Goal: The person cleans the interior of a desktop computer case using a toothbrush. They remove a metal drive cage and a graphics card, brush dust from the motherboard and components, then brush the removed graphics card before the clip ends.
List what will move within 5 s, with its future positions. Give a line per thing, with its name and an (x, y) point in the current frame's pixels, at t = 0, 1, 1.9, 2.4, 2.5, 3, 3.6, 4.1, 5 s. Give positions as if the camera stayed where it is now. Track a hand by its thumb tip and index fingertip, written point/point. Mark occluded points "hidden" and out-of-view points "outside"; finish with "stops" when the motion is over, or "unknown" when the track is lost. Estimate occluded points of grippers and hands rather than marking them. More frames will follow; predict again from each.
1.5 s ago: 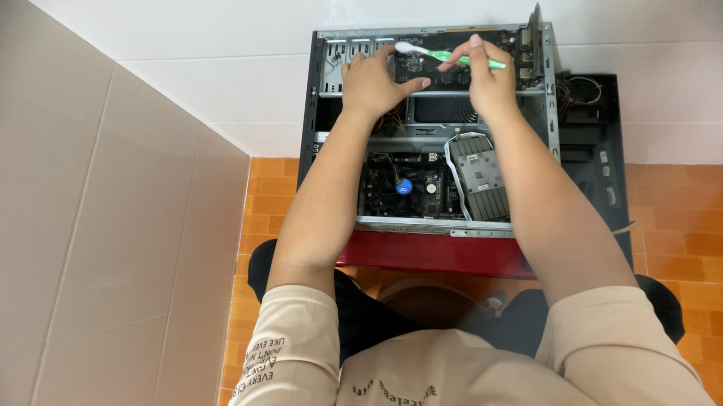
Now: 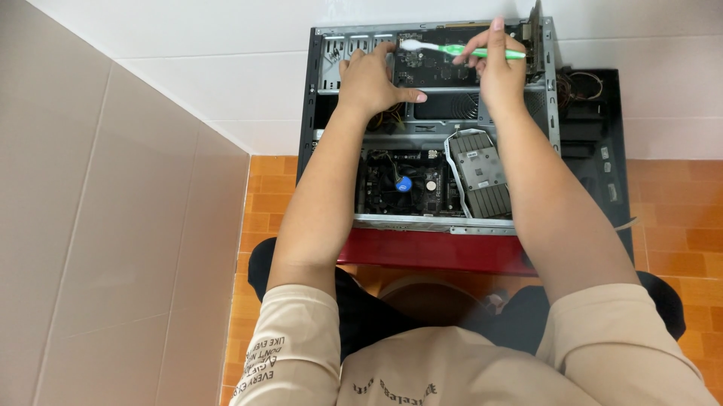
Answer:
green and white toothbrush: (463, 50) (462, 65) (479, 63) (479, 59) (481, 52) (488, 55) (494, 58) (500, 52) (533, 17)
left hand: (427, 98)/(394, 46) (423, 101)/(391, 77) stops
right hand: (498, 22)/(465, 51) (496, 21)/(463, 67) (510, 19)/(480, 59) (510, 19)/(480, 56) (514, 20)/(482, 54) (522, 17)/(485, 56) (537, 17)/(495, 57) (530, 16)/(502, 52) (575, 5)/(560, 17)

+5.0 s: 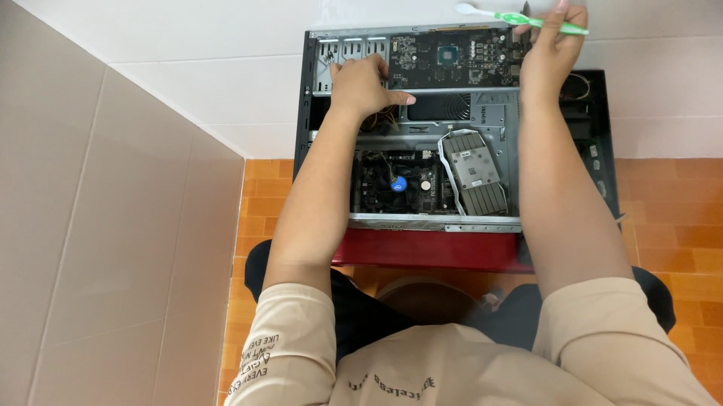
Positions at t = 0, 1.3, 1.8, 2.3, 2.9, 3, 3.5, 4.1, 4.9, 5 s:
green and white toothbrush: (523, 19) (531, 33) (524, 48) (517, 48) (519, 47) (508, 47) (492, 38) (513, 33) (538, 39) (544, 34)
left hand: (416, 101)/(386, 82) (416, 103)/(386, 84) (417, 103)/(386, 84) (416, 104)/(386, 84) (416, 104)/(385, 84) (416, 104)/(386, 84) (416, 104)/(384, 84) (416, 105)/(384, 84) (402, 69)/(385, 81) (402, 70)/(385, 82)
right hand: (563, 7)/(549, 19) (581, 12)/(559, 21) (575, 15)/(550, 34) (561, 10)/(542, 34) (562, 10)/(544, 38) (541, 9)/(531, 31) (518, 14)/(506, 31) (545, 9)/(536, 27) (583, 18)/(551, 30) (592, 18)/(557, 26)

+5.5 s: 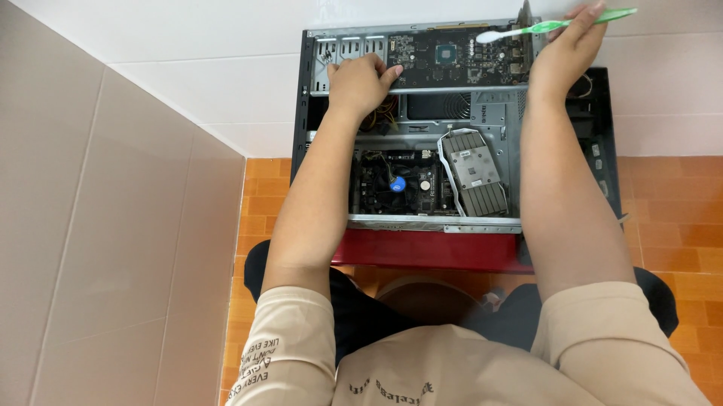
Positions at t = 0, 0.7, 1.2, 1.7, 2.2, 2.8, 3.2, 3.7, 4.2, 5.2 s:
green and white toothbrush: (555, 25) (553, 31) (543, 29) (549, 28) (563, 27) (568, 21) (573, 26) (566, 27) (569, 27) (573, 23)
right hand: (600, 13)/(569, 22) (595, 13)/(566, 27) (580, 12)/(554, 22) (590, 11)/(561, 22) (601, 13)/(580, 12) (604, 13)/(580, 19) (609, 14)/(580, 12) (600, 11)/(576, 8) (604, 12)/(580, 9) (595, 19)/outside

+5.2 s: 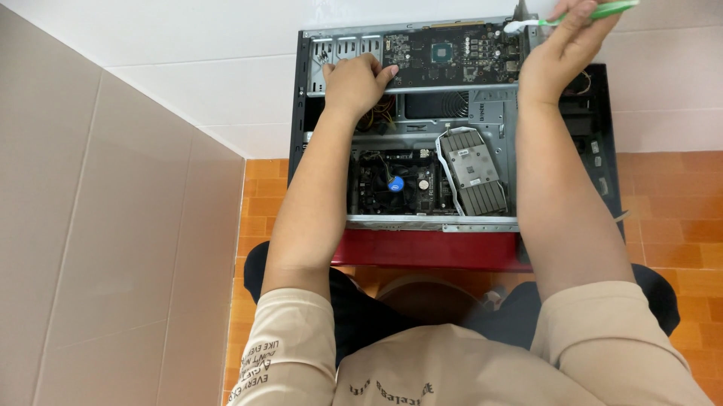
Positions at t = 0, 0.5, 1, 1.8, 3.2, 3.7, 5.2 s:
green and white toothbrush: (568, 18) (544, 20) (547, 17) (553, 25) (569, 33) (574, 30) (552, 22)
right hand: (590, 13)/outside (550, 10)/(537, 11) (557, 8)/(541, 12) (573, 8)/(558, 5) (600, 11)/outside (606, 11)/outside (595, 8)/(569, 11)

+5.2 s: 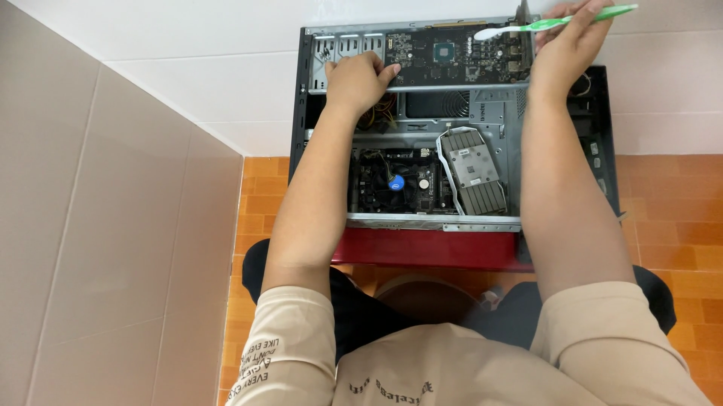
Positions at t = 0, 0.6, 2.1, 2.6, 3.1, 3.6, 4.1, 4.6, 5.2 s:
green and white toothbrush: (555, 23) (546, 27) (553, 26) (537, 21) (542, 24) (545, 23) stops
right hand: (598, 9)/(571, 11) (589, 6)/(568, 6) (597, 8)/outside (576, 5)/(559, 1) (580, 5)/outside (590, 7)/(566, 5) (590, 5)/(572, 1) (594, 5)/outside (593, 7)/outside

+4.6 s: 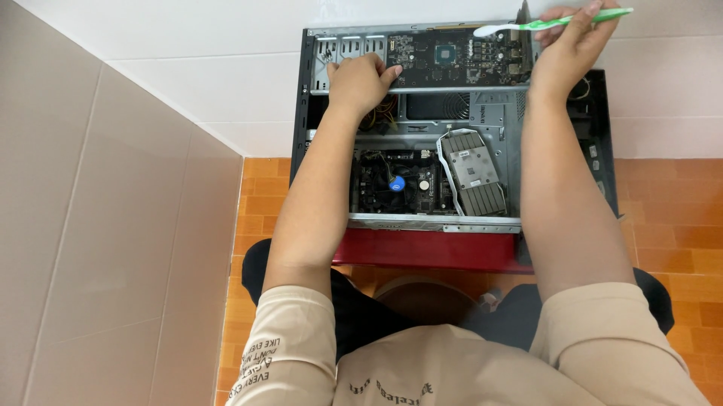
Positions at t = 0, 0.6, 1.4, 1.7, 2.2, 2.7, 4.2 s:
green and white toothbrush: (551, 23) (551, 27) (553, 32) (554, 33) (553, 33) (557, 31) (566, 19)
right hand: (596, 9)/outside (594, 10)/(580, 2) (599, 14)/(581, 0) (603, 14)/(583, 1) (599, 13)/(580, 5) (599, 13)/outside (608, 16)/(592, 4)

